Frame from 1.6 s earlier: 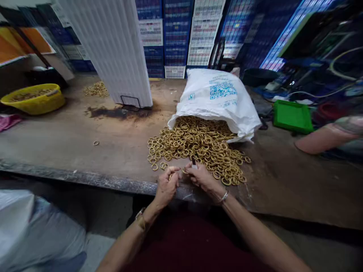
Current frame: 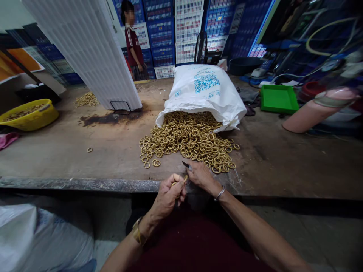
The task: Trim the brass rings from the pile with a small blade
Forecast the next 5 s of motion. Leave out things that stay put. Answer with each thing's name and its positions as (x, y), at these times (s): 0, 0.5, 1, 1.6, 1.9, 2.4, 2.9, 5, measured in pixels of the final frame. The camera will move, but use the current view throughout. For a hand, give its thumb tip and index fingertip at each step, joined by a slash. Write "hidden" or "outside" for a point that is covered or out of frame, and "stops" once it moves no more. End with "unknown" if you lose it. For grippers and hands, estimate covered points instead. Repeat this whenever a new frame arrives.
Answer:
small trimming blade: (187, 166) (189, 156) (192, 160) (189, 160) (187, 162) (187, 169) (181, 174) (195, 162)
brass ring: (185, 179) (177, 181) hidden hidden hidden hidden hidden hidden
brass ring: hidden hidden (185, 163) (180, 171) (178, 170) (179, 171) (177, 171) hidden
brass ring: hidden hidden hidden (180, 160) (180, 160) (180, 160) (180, 160) (184, 166)
handful of brass rings: hidden (169, 190) (168, 182) (171, 176) hidden hidden hidden hidden
left hand: (182, 180)/(182, 184) (173, 177)/(173, 176) (170, 171)/(170, 173) (181, 171)/(183, 171) (178, 169)/(179, 174) (175, 169)/(176, 173) (176, 169)/(176, 173) unknown
right hand: (188, 170)/(185, 168) (189, 158)/(190, 154) (189, 162)/(189, 161) (181, 164)/(184, 166) (178, 165)/(182, 168) (182, 168)/(182, 172) (184, 176)/(180, 177) (187, 166)/(189, 165)

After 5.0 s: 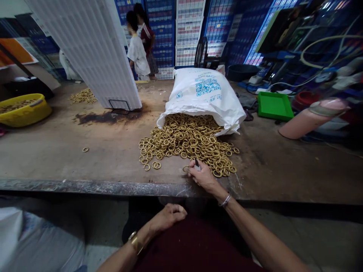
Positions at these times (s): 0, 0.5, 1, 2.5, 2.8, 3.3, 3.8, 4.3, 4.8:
small trimming blade: (197, 165) (194, 170) (193, 167) (182, 162) (196, 167) (194, 169) (183, 179) (167, 162) (157, 159)
brass ring: (186, 169) (181, 175) (183, 175) (160, 188) hidden hidden hidden hidden hidden
brass ring: hidden hidden hidden (174, 169) (186, 178) (185, 177) (179, 176) (162, 181) (150, 189)
brass ring: (157, 165) (157, 165) (157, 165) (157, 165) (157, 165) (157, 165) (157, 165) (157, 165) (165, 170)
handful of brass rings: hidden hidden hidden hidden hidden hidden hidden (156, 200) (149, 195)
right hand: (189, 169)/(191, 168) (185, 174)/(187, 174) (186, 171)/(186, 175) (176, 168)/(176, 167) (187, 175)/(187, 171) (186, 171)/(187, 175) (186, 181)/(183, 182) (168, 165)/(167, 163) (158, 162)/(158, 158)

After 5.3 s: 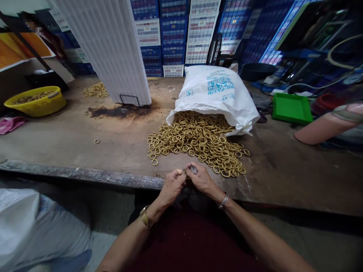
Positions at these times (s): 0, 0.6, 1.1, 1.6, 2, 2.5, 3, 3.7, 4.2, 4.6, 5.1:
small trimming blade: (193, 169) (199, 164) (194, 171) (185, 175) (184, 159) (170, 152) (192, 156) (196, 162) (192, 163) (186, 175) (188, 163)
brass ring: (184, 172) (188, 172) (186, 171) (182, 172) (185, 175) (173, 182) hidden hidden hidden hidden hidden
brass ring: hidden hidden hidden hidden hidden hidden (182, 163) (187, 171) (185, 170) (182, 170) (187, 173)
left hand: (186, 173)/(185, 178) (190, 172)/(189, 175) (185, 169)/(184, 175) (182, 169)/(183, 176) (181, 173)/(182, 178) (173, 175)/(174, 175) (178, 167)/(179, 168) (185, 171)/(187, 171) (184, 169)/(184, 176) (182, 169)/(183, 175) (185, 173)/(186, 179)
right hand: (186, 170)/(186, 172) (191, 168)/(192, 171) (190, 171)/(189, 174) (189, 177)/(185, 177) (186, 165)/(183, 162) (171, 154)/(170, 155) (184, 160)/(184, 161) (188, 168)/(189, 170) (185, 167)/(187, 171) (189, 176)/(187, 179) (190, 167)/(188, 166)

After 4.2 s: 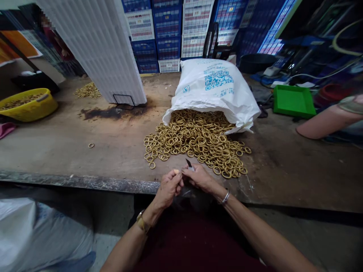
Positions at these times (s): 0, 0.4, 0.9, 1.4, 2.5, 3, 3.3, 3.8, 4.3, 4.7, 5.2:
small trimming blade: (190, 165) (184, 177) (186, 165) (168, 156) (195, 166) (197, 170) (188, 177) (190, 163) (201, 140) (194, 149) (194, 163)
brass ring: (182, 173) (179, 173) (184, 177) (166, 188) hidden hidden hidden hidden hidden hidden hidden
brass ring: hidden hidden hidden hidden (186, 174) (187, 172) (184, 172) (188, 179) (181, 185) hidden hidden
handful of brass rings: hidden hidden hidden (166, 193) hidden hidden hidden hidden (175, 193) (173, 189) (177, 178)
left hand: (182, 173)/(182, 179) (180, 173)/(180, 179) (182, 178)/(183, 184) (169, 177)/(171, 178) (186, 174)/(187, 176) (184, 173)/(185, 178) (183, 173)/(184, 180) (184, 178)/(186, 184) (180, 179)/(180, 178) (176, 175)/(177, 180) (186, 172)/(184, 169)
right hand: (182, 170)/(185, 174) (187, 179)/(185, 182) (188, 168)/(186, 168) (169, 158)/(168, 157) (187, 169)/(189, 172) (191, 171)/(190, 175) (191, 179)/(188, 183) (193, 167)/(190, 166) (202, 143)/(203, 141) (194, 151)/(191, 151) (186, 168)/(187, 170)

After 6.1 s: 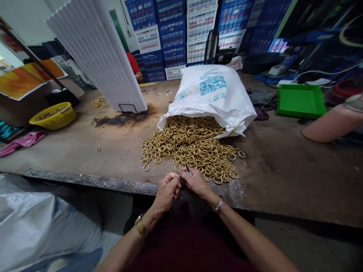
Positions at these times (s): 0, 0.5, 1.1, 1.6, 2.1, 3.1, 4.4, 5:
small trimming blade: (188, 170) (181, 180) (184, 169) (182, 167) (189, 169) (186, 173) (179, 173) (176, 167)
brass ring: (180, 177) (177, 177) (180, 204) hidden hidden hidden hidden hidden
brass ring: hidden hidden hidden (178, 170) (181, 171) (176, 179) (174, 185) (158, 191)
left hand: (178, 176)/(179, 182) (177, 176)/(177, 182) (178, 206)/(178, 210) unknown
right hand: (180, 171)/(181, 177) (183, 182)/(179, 185) (184, 170)/(183, 167) (182, 169)/(185, 166) (184, 171)/(186, 173) (177, 176)/(181, 180) (183, 178)/(179, 175) (178, 170)/(178, 166)

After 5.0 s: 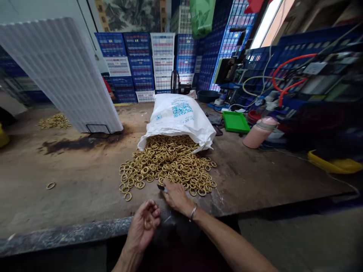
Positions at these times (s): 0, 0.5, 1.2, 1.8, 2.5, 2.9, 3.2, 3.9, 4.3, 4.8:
small trimming blade: (162, 188) (174, 192) (172, 191) (174, 195) (167, 205) (170, 181) (171, 180) (173, 187) (171, 191) (173, 192)
brass ring: (148, 224) (153, 218) hidden hidden hidden hidden hidden hidden hidden hidden
brass ring: hidden (164, 194) (163, 199) (164, 203) (163, 204) (158, 205) (154, 207) hidden hidden hidden
left hand: (151, 202)/(153, 203) (153, 192)/(159, 195) (162, 199)/(163, 205) (159, 202)/(160, 208) (160, 204)/(160, 211) (156, 202)/(157, 209) (153, 202)/(155, 199) (160, 194)/(162, 198) (163, 197)/(163, 205) (159, 198)/(161, 204)
right hand: (165, 192)/(164, 188) (168, 192)/(169, 192) (165, 195)/(167, 197) (167, 199)/(167, 201) (171, 203)/(168, 205) (171, 184)/(170, 176) (170, 183)/(168, 180) (164, 191)/(165, 190) (163, 194)/(164, 198) (166, 194)/(166, 198)

